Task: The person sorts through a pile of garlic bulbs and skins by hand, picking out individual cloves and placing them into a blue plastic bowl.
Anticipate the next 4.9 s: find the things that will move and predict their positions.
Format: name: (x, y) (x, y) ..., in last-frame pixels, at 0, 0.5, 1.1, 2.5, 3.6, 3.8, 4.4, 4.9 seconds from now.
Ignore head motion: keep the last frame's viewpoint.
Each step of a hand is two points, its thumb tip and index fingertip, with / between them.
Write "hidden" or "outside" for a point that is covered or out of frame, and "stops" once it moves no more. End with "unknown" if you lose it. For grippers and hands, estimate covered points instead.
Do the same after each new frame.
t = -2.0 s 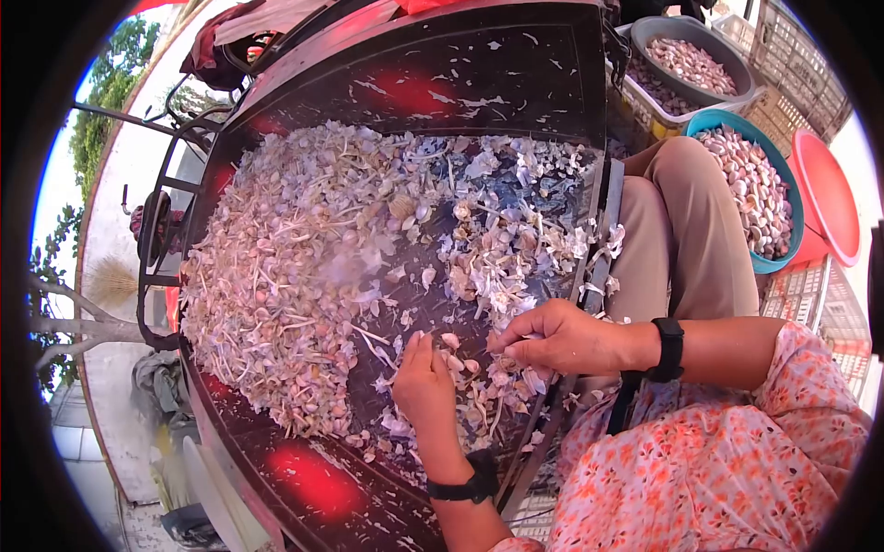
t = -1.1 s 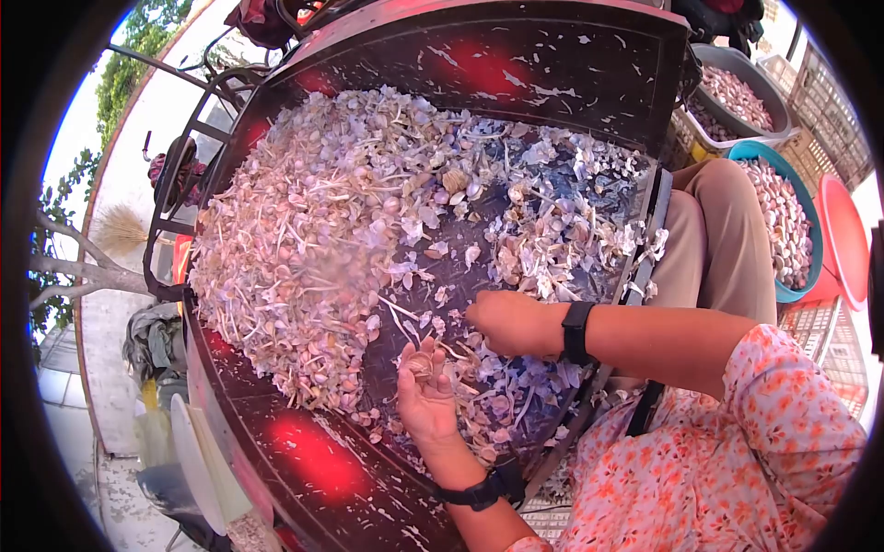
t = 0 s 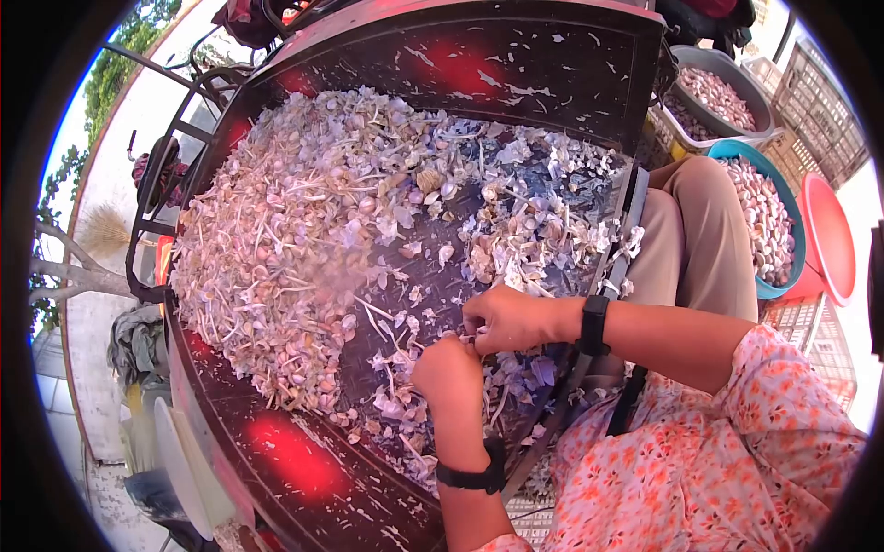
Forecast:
brownish garlic piece: hidden hidden hidden (497, 475) (872, 244) hidden hidden hidden
left hand: (466, 344)/(455, 352) (470, 338)/(458, 333) (453, 363)/(446, 355) (465, 459)/(484, 440) (495, 289)/(474, 269) (550, 319)/(521, 278) (544, 321)/(537, 304) (512, 322)/(503, 308)
right hand: (482, 345)/(478, 328) (498, 317)/(490, 316) (493, 330)/(491, 322) outside unknown

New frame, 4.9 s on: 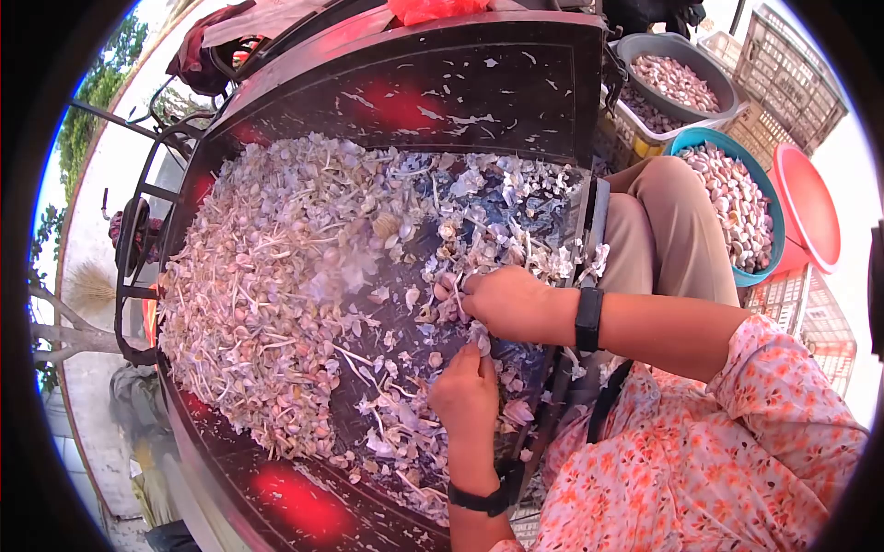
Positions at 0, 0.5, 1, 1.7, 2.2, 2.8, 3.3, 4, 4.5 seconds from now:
handful of garlic cloves: hidden (488, 352) (504, 349) (529, 344) (529, 355) (529, 372) (585, 360) (651, 341) hidden
left hand: (483, 360)/(472, 347) (473, 367)/(457, 346) (494, 370)/(494, 358) (445, 288)/(432, 298) (478, 325)/(475, 314) (445, 297)/(445, 282) (461, 290)/(456, 283) (565, 333)/(563, 300) (737, 204)/(734, 207)
right hand: (490, 315)/(488, 313) (486, 352)/(482, 361) (508, 405)/(485, 395) (515, 332)/(512, 348) (483, 322)/(471, 308) (530, 348)/(515, 372) outside (637, 314)/(614, 320) (748, 204)/(742, 206)

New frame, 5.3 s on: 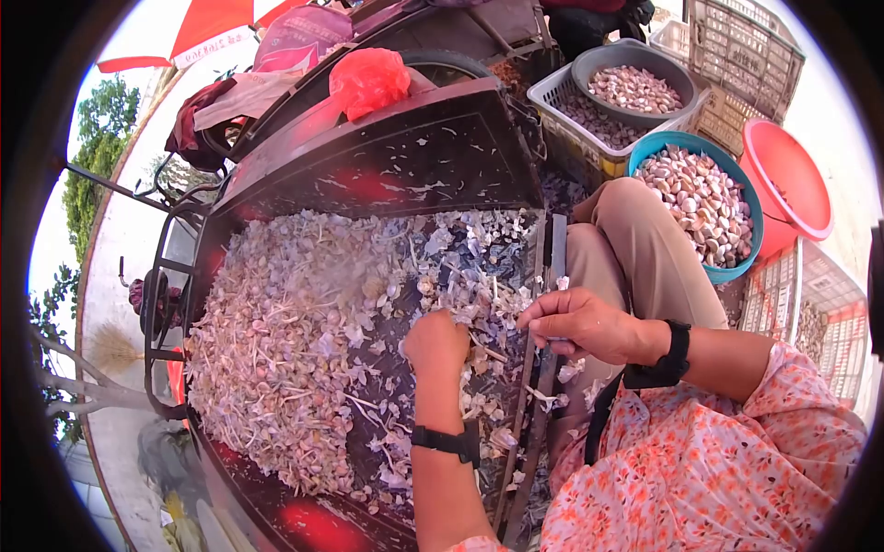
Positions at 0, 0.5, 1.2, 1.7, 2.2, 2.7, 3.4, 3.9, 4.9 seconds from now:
garlic stem with skin: hidden (449, 356) (458, 430) hidden hidden hidden hidden hidden hidden
left hand: (456, 328)/(445, 319) (460, 348)/(455, 335) (478, 392)/(475, 378) (446, 423)/(415, 405) (428, 391)/(413, 377) (439, 353)/(446, 342) (468, 379)/(460, 362) (476, 383)/(478, 372) (440, 371)/(441, 361)
right hand: (536, 325)/(522, 326) (471, 346)/(465, 365) (480, 400)/(480, 408) (496, 433)/(473, 416) (769, 150)/(765, 129) (673, 232)/(660, 215) (477, 370)/(463, 370) (480, 335)/(473, 343) (475, 344)/(481, 360)

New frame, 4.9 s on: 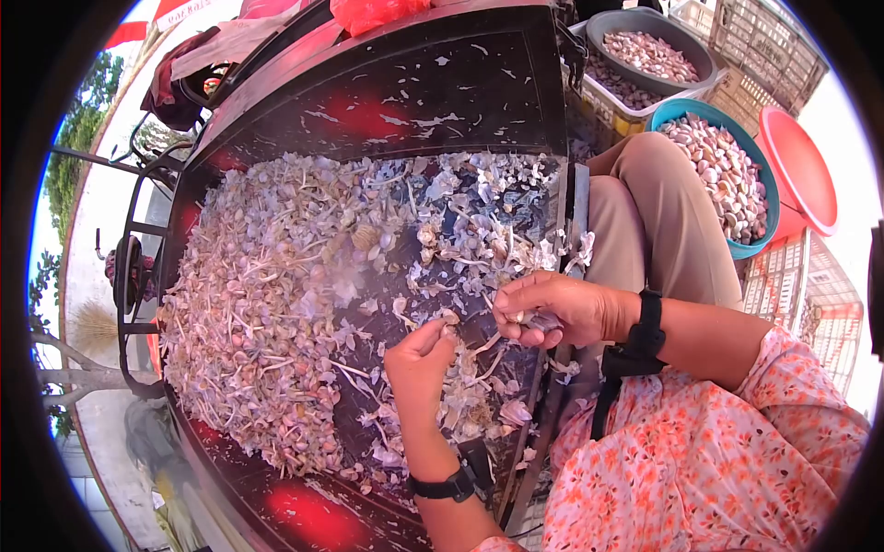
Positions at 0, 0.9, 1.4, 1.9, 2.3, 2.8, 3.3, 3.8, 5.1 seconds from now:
handful of garlic cloves: (536, 320) (592, 423) (713, 335) (771, 272) (794, 239) (702, 302) (634, 360) (574, 393) hidden
left hand: (447, 336)/(447, 324) (427, 367)/(419, 348) (454, 322)/(447, 308) (494, 345)/(484, 325) (489, 358)/(477, 339) (604, 378)/(600, 354) (473, 388)/(442, 373) (519, 435)/(503, 421) (495, 380)/(444, 367)
right hand: (499, 305)/(505, 325) (556, 473)/(512, 464) outside (790, 497)/(771, 489) (771, 230)/(756, 216) (686, 262)/(664, 278) (610, 333)/(596, 348) (549, 383)/(534, 391) (543, 365)/(501, 325)

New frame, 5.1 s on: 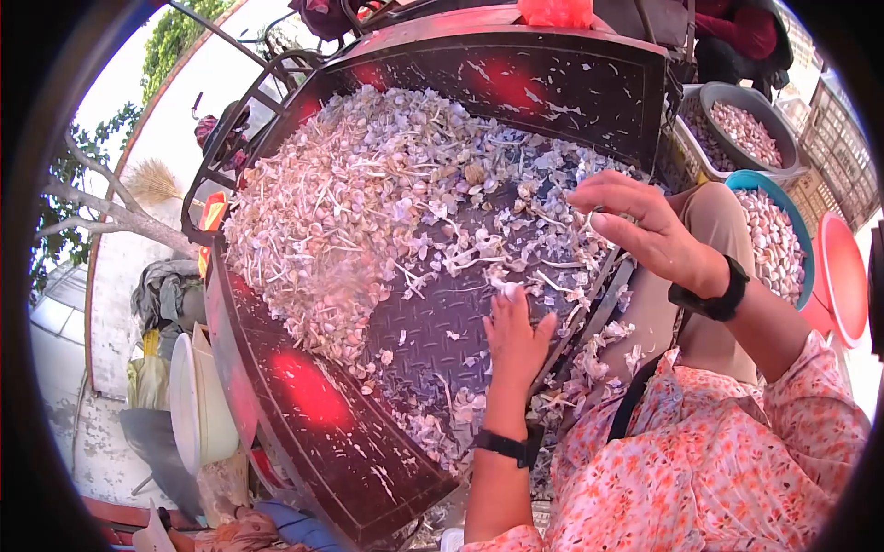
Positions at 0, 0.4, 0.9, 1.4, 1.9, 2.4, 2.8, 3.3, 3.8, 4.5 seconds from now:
loose dry garlic skins: (555, 243) (566, 259) (578, 327) stops
handful of garlic cloves: hidden hidden hidden hidden hidden (520, 284) (532, 304) (554, 343) (511, 307) hidden
left hand: (538, 316)/(500, 292) (498, 256)/(468, 245) (418, 254)/(414, 248) (456, 276)/(456, 276) (482, 292)/(478, 279) (393, 282)/(387, 274) (445, 310)/(439, 295) (457, 309)/(457, 308) (501, 307)/(511, 316) (467, 296)/(465, 291)
right hand: (608, 232)/(586, 211) (543, 214)/(539, 186) (574, 298)/(553, 286) (540, 290)/(530, 287) (512, 291)/(499, 283) (525, 276)/(502, 276) (597, 408)/(540, 421) (556, 347)/(516, 347) (523, 311)/(500, 291) (622, 446)/(566, 440)

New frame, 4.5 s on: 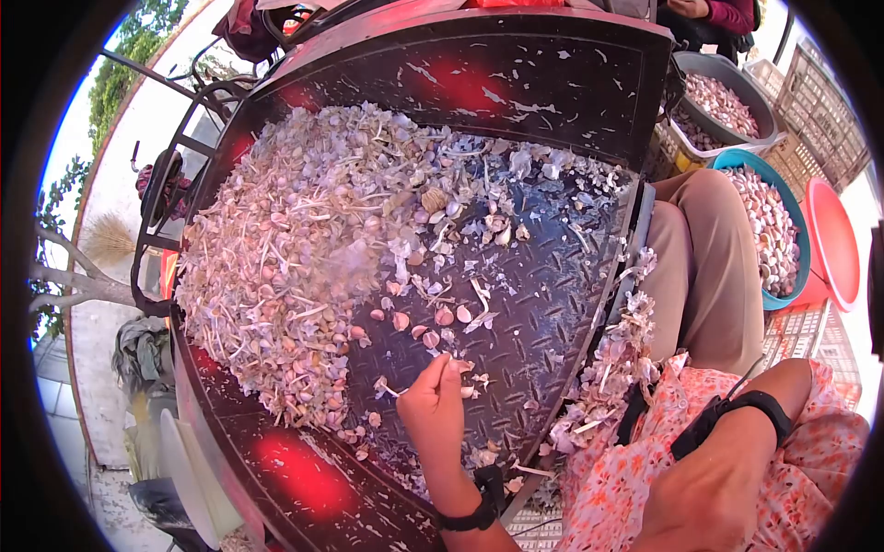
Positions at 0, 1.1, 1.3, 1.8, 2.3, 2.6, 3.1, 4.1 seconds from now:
handful of garlic cloves: hidden (561, 381) (582, 354) hidden hidden hidden (613, 396) hidden
pink garlic clove: hidden (473, 340) (495, 384) hidden hidden hidden (567, 424) hidden
left hand: (452, 364)/(449, 354) (480, 350)/(474, 330) (504, 396)/(489, 366) unknown
right hand: outside (563, 395)/(526, 373) (576, 357)/(559, 360) unknown

